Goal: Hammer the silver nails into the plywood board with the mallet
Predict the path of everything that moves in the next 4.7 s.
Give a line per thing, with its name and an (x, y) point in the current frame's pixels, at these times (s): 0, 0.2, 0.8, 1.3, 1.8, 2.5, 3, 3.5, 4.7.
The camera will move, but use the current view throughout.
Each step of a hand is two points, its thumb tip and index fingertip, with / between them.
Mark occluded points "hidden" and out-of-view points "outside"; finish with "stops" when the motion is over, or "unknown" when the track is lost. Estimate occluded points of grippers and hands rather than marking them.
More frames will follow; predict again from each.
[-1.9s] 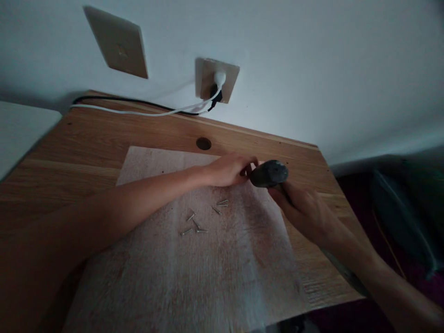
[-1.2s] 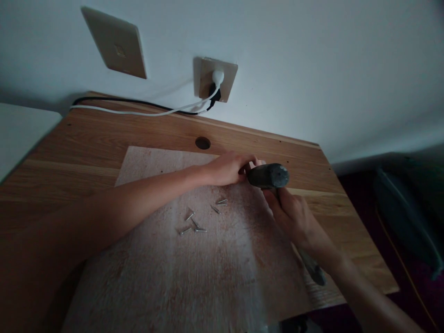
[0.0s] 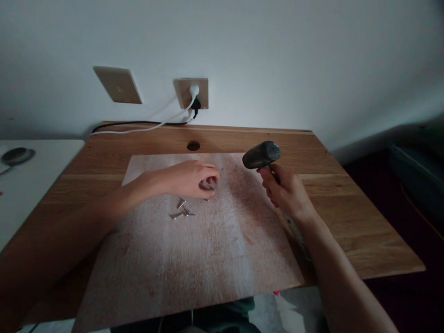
black rubber mallet: (262, 155) (261, 155) (258, 156) (259, 157) (254, 148) (243, 144) (246, 154) (239, 156) (245, 166)
silver nail: (210, 186) (211, 184) (220, 165) (224, 166) (222, 164) (221, 164) (220, 164) (222, 166) hidden
left hand: (209, 189)/(211, 189) (205, 187)/(211, 194) (219, 170)/(221, 166) (221, 168)/(224, 167) (220, 168)/(232, 157) (230, 169)/(229, 168) (226, 169)/(231, 165) (223, 169)/(234, 160) (230, 170)/(235, 163)
right hand: (255, 167)/(264, 181) (255, 167)/(264, 183) (254, 170)/(259, 181) (252, 168)/(259, 180) (246, 162)/(257, 172) (237, 161)/(253, 171) (245, 168)/(252, 176) (241, 171)/(248, 177) (244, 181)/(252, 191)

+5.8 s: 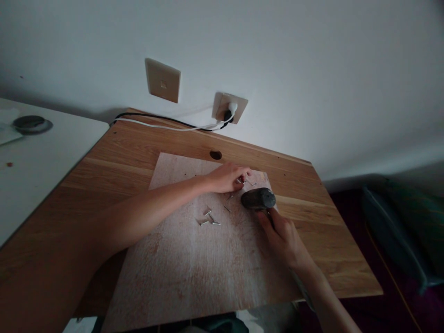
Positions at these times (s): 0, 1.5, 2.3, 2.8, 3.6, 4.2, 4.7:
silver nail: (231, 195) (231, 195) (231, 195) (231, 195) (231, 195) (231, 195) (232, 180)
left hand: (248, 187)/(251, 181) (248, 187)/(250, 182) (247, 186)/(249, 181) (246, 186)/(248, 180) (245, 186)/(247, 179) (238, 190)/(236, 185) (231, 184)/(229, 184)
right hand: (258, 211)/(262, 222) (259, 212)/(258, 219) stops

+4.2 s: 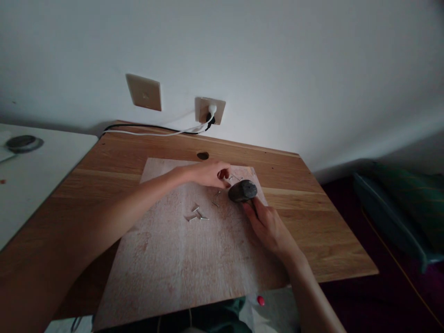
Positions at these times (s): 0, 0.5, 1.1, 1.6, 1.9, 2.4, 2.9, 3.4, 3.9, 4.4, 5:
black rubber mallet: (243, 191) (243, 192) (242, 192) (242, 192) (242, 192) (244, 169) (233, 167) (236, 172) (238, 187) stops
silver nail: (219, 191) (218, 177) (222, 176) (222, 177) (223, 177) (220, 176) hidden hidden hidden hidden hidden
silver nail: (215, 204) (215, 204) (215, 204) (215, 204) (215, 204) (215, 204) (215, 204) (215, 204) hidden hidden (213, 171)
left hand: (228, 187)/(225, 182) (220, 182)/(217, 182) (227, 179)/(223, 177) (227, 180)/(222, 178) (227, 181)/(223, 178) (227, 179)/(226, 174) (227, 178)/(227, 172) (227, 179)/(227, 175) (219, 186)/(221, 181) (211, 194)/(215, 200) (217, 176)/(213, 174)
right hand: (246, 204)/(245, 212) (245, 204)/(245, 211) (245, 204)/(244, 211) (245, 204)/(243, 210) (246, 204)/(245, 211) (244, 182)/(248, 192) (229, 180)/(236, 185) (235, 183)/(238, 192) (239, 197)/(240, 206) stops

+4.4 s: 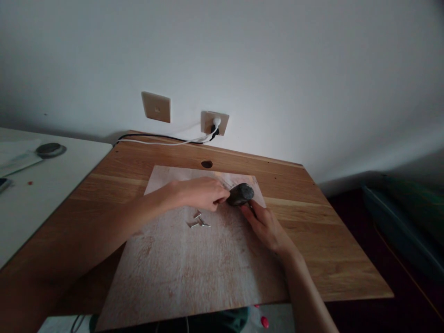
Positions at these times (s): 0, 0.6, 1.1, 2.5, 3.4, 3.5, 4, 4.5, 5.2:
black rubber mallet: (240, 195) (240, 195) (239, 195) (225, 176) (229, 197) stops
silver nail: (197, 216) (197, 216) (197, 216) (197, 216) (204, 191) (205, 189) (208, 177) (203, 179) (204, 182)
left hand: (214, 202)/(217, 208) (220, 184)/(216, 182) (218, 186)/(213, 184) (220, 184)/(220, 178) (199, 217)/(201, 212) (197, 221)/(203, 217) (201, 184)/(205, 185) (208, 181)/(204, 181) (210, 185)/(204, 184)
right hand: (238, 204)/(242, 214) (239, 205)/(244, 215) (241, 206)/(245, 216) (220, 187)/(226, 193) (230, 209)/(236, 220) stops

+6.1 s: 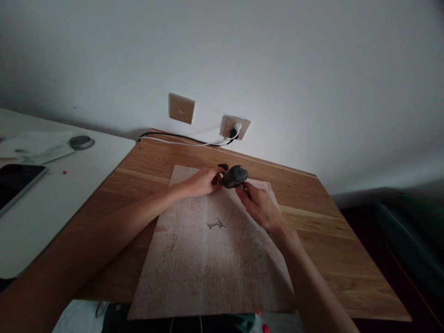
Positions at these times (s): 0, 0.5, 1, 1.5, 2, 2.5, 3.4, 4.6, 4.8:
black rubber mallet: (234, 177) (235, 176) (235, 179) (245, 199) (245, 201) (244, 201) (244, 201) (227, 180) (224, 177)
silver nail: (220, 222) (220, 222) (220, 222) (220, 222) (217, 200) (214, 184) (213, 183) hidden hidden
left hand: (228, 186)/(227, 181) (228, 186)/(228, 180) (227, 186)/(228, 180) (224, 189)/(225, 180) (216, 224)/(222, 228) (215, 189)/(214, 188) (216, 185)/(214, 185) (219, 185)/(220, 178) (219, 184)/(220, 178)
right hand: (232, 190)/(237, 197) (230, 190)/(236, 195) (229, 192)/(235, 197) (245, 211)/(249, 223) stops

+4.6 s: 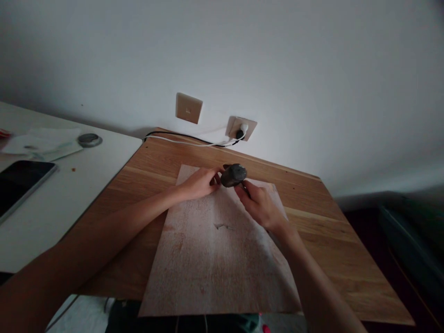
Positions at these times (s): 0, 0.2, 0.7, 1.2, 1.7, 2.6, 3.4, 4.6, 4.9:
black rubber mallet: (232, 181) (230, 178) (241, 193) (249, 201) (247, 201) (247, 202) (241, 186) (239, 198) (247, 199)
silver nail: (224, 226) (224, 226) (224, 226) (224, 226) (219, 193) (213, 181) (212, 182) (214, 184) hidden
left hand: (224, 185)/(226, 178) (224, 184)/(225, 178) (224, 185)/(225, 179) (228, 228)/(228, 227) (213, 198)/(216, 203) (209, 182)/(212, 187) (216, 184)/(216, 180) (215, 185)/(217, 179) (220, 212)/(225, 220)

